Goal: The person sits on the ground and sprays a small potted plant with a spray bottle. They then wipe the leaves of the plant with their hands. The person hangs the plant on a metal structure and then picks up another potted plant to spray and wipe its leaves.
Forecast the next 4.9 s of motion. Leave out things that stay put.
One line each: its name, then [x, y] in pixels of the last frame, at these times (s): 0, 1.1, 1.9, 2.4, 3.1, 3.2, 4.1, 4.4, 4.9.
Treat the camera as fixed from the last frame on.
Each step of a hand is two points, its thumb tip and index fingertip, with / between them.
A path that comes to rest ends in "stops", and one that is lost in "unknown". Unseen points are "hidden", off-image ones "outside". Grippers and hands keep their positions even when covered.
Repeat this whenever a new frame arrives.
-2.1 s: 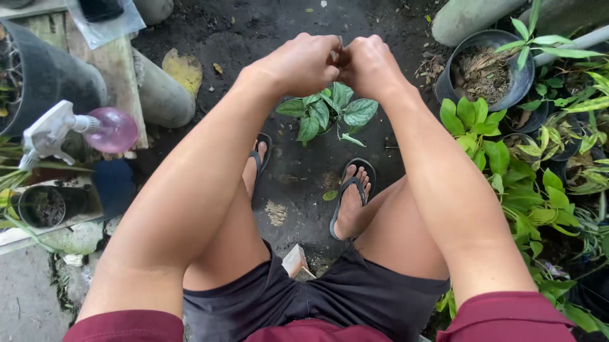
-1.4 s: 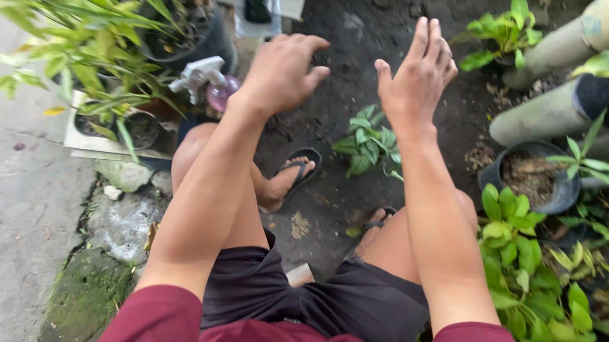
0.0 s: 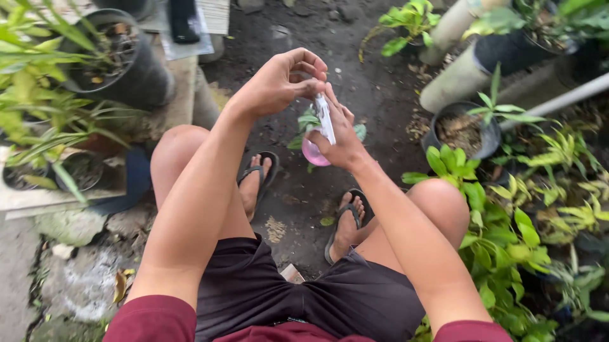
pink spray bottle with white trigger: [321, 136] [349, 211] [347, 211] [346, 210] [345, 211] [345, 210] [347, 199] [353, 196] [352, 195]
small silver-leafed potted plant with wire hanger: [308, 126] [340, 123] [330, 138] [326, 133] [333, 143] [336, 144] [351, 140] stops
left hand: [325, 87]/[323, 73] [371, 83]/[372, 78] [363, 107]/[362, 99] [337, 100]/[337, 80] [359, 81]/[365, 71] [362, 82]/[369, 75] [353, 98]/[358, 107] [312, 144]/[314, 157] [334, 153]/[321, 156]
right hand: [312, 135]/[314, 89] [348, 211]/[341, 195] [348, 212]/[341, 198] [347, 214]/[338, 197] [348, 214]/[339, 197] [347, 214]/[338, 197] [346, 206]/[346, 188] [354, 200]/[353, 185] [354, 203]/[352, 184]

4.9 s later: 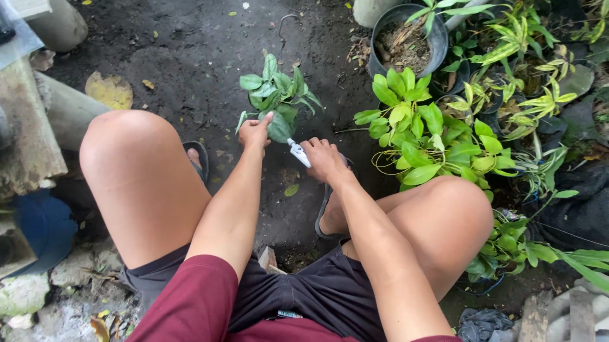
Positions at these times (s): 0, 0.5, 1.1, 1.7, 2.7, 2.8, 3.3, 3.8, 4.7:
small silver-leafed potted plant with wire hanger: [279, 96] [279, 96] [279, 96] [279, 96] [279, 96] [279, 96] [297, 111] [296, 118] [268, 114]
left hand: [273, 116]/[262, 124] [259, 122]/[266, 123] [280, 131]/[267, 121] [271, 147]/[269, 136] [265, 78]/[254, 71] [291, 47]/[260, 26] [291, 44]/[294, 32] [290, 44]/[304, 39] [239, 137]/[242, 137]

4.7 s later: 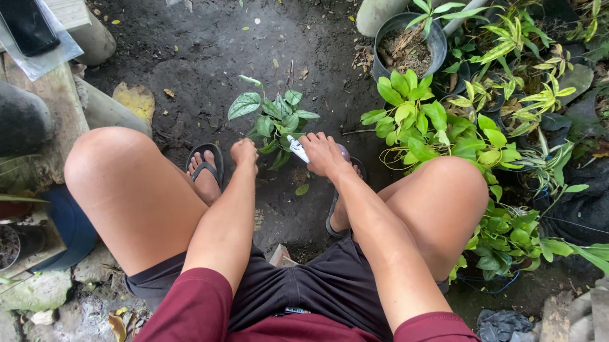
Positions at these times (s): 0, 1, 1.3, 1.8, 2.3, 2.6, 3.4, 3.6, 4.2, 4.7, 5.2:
pink spray bottle with white trigger: [310, 153] [302, 151] [303, 150] [291, 153] [299, 154] [303, 155] [303, 155] [303, 160] [306, 149] [315, 145] [316, 146]
left hand: [250, 140]/[253, 140] [261, 122]/[256, 128] [257, 116]/[265, 117] [265, 116]/[253, 128] [259, 131]/[255, 131] [262, 130]/[258, 129] [263, 142]/[267, 141] [265, 143]/[268, 141] [266, 147]/[269, 144] [264, 147]/[267, 145] [258, 147]/[260, 145]
right hand: [311, 163]/[304, 143] [302, 160]/[297, 141] [307, 158]/[300, 141] [297, 158]/[291, 147] [304, 160]/[299, 146] [307, 162]/[302, 147] [305, 162]/[301, 148] [309, 169]/[304, 155] [305, 151]/[302, 139] [313, 147]/[313, 132] [315, 149]/[316, 137]

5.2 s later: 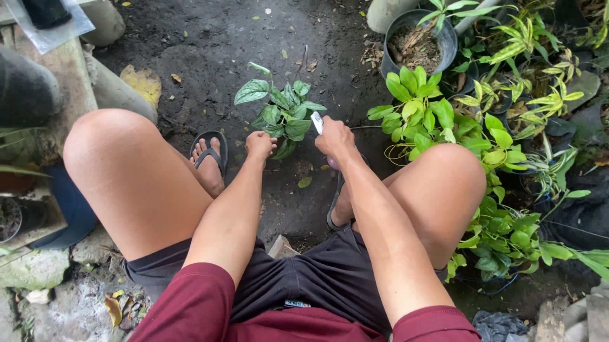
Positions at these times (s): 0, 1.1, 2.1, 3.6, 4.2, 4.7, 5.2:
pink spray bottle with white trigger: [324, 136] [70, 120] [48, 109] stops
left hand: [266, 135]/[267, 133] outside/[9, 136] [103, 132]/[70, 145] [266, 133]/[270, 128] [268, 124]/[271, 125] [277, 145]/[278, 149] [282, 127]/[278, 130]
right hand: [324, 138]/[325, 127] [118, 145]/[83, 111] [137, 161]/[108, 138] [288, 156]/[275, 129] [285, 153]/[277, 132] [294, 141]/[299, 142] [281, 138]/[279, 139]

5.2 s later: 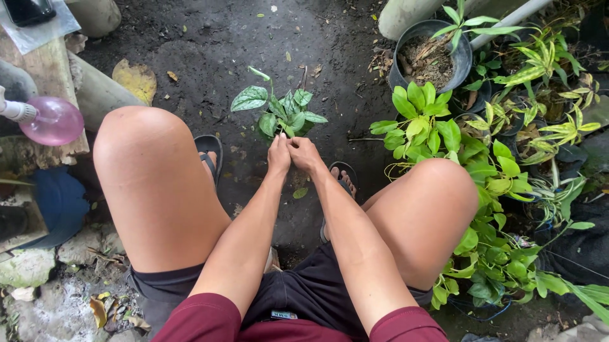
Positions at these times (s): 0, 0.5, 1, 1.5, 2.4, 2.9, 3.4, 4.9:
left hand: [284, 133]/[280, 135] [293, 134]/[292, 137] [292, 140]/[294, 144] [278, 150]/[280, 151] [293, 149]/[288, 147] [290, 147]/[290, 147] [289, 150]/[292, 150] [295, 163]/[295, 160]
right hand: [282, 147]/[280, 146] [279, 127]/[276, 142] [275, 131]/[278, 145] [284, 131]/[290, 133] [301, 158]/[295, 148] [289, 179]/[278, 155] [286, 171]/[274, 152] [302, 162]/[306, 145]

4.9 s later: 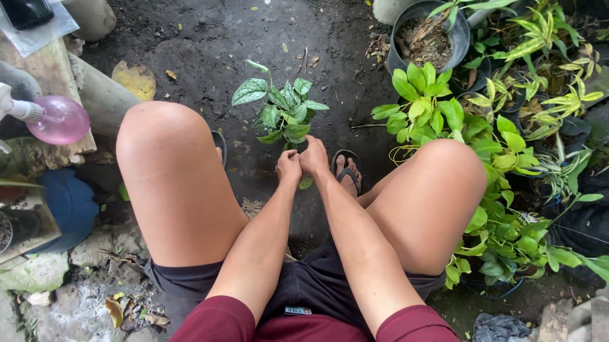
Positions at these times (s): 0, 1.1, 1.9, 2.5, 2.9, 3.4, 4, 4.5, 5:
left hand: [296, 155]/[296, 153] [288, 143]/[287, 139] [290, 132]/[285, 129] [281, 136]/[282, 136] [273, 134]/[279, 137] [305, 94]/[288, 78] [290, 77]/[292, 75] [289, 98]/[290, 97] [279, 144]/[271, 141]
right hand: [303, 154]/[306, 137] [292, 139]/[302, 130] [280, 137]/[279, 144] [286, 136]/[285, 143] [284, 131]/[291, 134] [296, 140]/[304, 124] [293, 141]/[308, 124] [296, 152]/[314, 135] [296, 154]/[315, 138]

